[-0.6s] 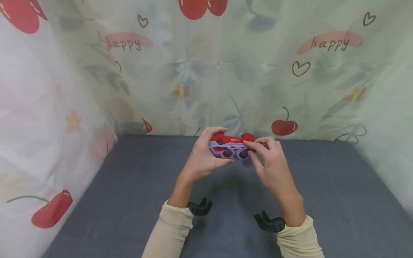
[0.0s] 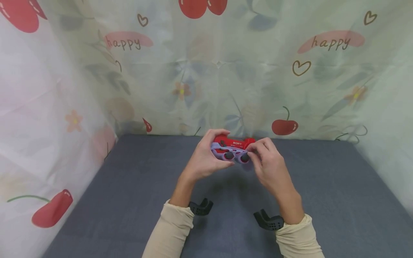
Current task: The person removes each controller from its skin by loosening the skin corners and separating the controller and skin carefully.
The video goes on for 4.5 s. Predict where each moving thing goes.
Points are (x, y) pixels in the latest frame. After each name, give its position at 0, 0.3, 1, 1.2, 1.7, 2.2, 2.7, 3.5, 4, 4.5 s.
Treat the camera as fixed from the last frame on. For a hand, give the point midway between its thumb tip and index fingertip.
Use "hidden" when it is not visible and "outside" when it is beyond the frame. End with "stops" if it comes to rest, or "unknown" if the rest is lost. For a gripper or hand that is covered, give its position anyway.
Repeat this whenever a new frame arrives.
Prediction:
red game controller: (236, 145) (236, 146) (238, 149) (238, 148) (233, 141) (230, 135) (233, 135) (236, 138) stops
translucent pale blue silicone controller skin: (236, 153) (236, 154) (237, 157) (237, 156) (231, 150) (228, 144) (232, 144) (235, 148) (236, 149) (238, 150)
left hand: (231, 147) (231, 147) (233, 149) (232, 148) (226, 140) (223, 135) (226, 137) (230, 139) stops
right hand: (246, 153) (248, 155) (244, 163) (243, 161) (241, 157) (239, 149) (245, 147) (251, 152) (253, 149) (255, 148)

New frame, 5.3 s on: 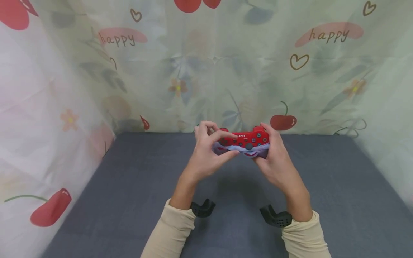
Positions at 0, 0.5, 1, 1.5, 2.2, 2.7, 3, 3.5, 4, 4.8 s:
red game controller: (241, 140) (238, 142) (236, 143) (241, 141) (244, 136) (246, 132) (251, 130) (252, 130) (252, 131) (248, 132)
translucent pale blue silicone controller skin: (241, 150) (239, 151) (237, 152) (242, 151) (246, 148) (246, 142) stops
left hand: (236, 145) (232, 148) (226, 146) (234, 152) (238, 147) (237, 144) (233, 137) (230, 136) (227, 141) (226, 150)
right hand: (255, 140) (248, 143) (248, 144) (252, 144) (255, 141) (258, 138) stops

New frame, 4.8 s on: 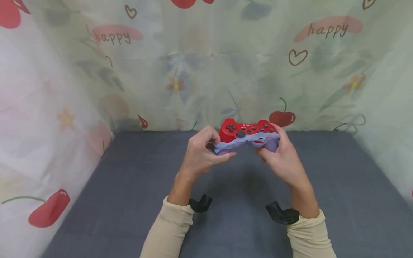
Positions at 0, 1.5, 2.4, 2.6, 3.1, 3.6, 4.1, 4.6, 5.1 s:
red game controller: (247, 130) (239, 127) (235, 124) (238, 127) (239, 124) (238, 122) (233, 135) (233, 142) (233, 144)
translucent pale blue silicone controller skin: (247, 139) (239, 137) (235, 134) (237, 136) (238, 133) (237, 128) (234, 141) (233, 147) (233, 149)
left hand: (225, 149) (218, 141) (212, 138) (214, 140) (216, 136) (217, 134) (215, 145) (217, 150) (217, 153)
right hand: (260, 134) (253, 140) (258, 141) (259, 145) (260, 144) (256, 136) (249, 147) (249, 151) (249, 153)

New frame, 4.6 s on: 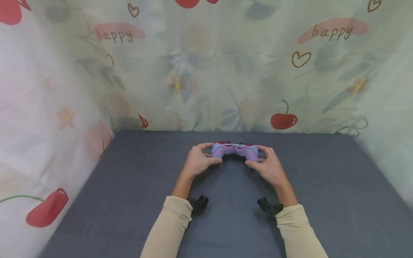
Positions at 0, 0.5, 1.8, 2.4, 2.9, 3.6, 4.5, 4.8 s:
translucent pale blue silicone controller skin: (234, 148) (234, 150) (233, 157) stops
left hand: (218, 151) (218, 154) (216, 159) (215, 158) (216, 159) (212, 157) (215, 159) (215, 159)
right hand: (250, 152) (251, 155) (249, 160) (248, 159) stops

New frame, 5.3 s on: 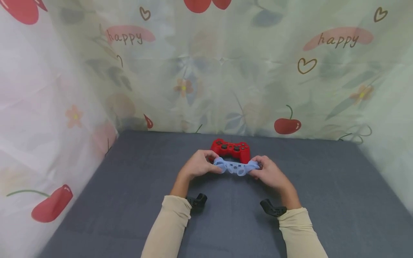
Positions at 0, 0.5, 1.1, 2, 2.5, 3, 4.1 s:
translucent pale blue silicone controller skin: (236, 167) (237, 165) (240, 160) (240, 154) (240, 153) (240, 159) (234, 173)
left hand: (220, 165) (221, 160) (226, 155) (220, 145) (218, 149) (219, 149) (219, 164)
right hand: (247, 166) (247, 165) (251, 156) (257, 146) (260, 148) (257, 150) (251, 168)

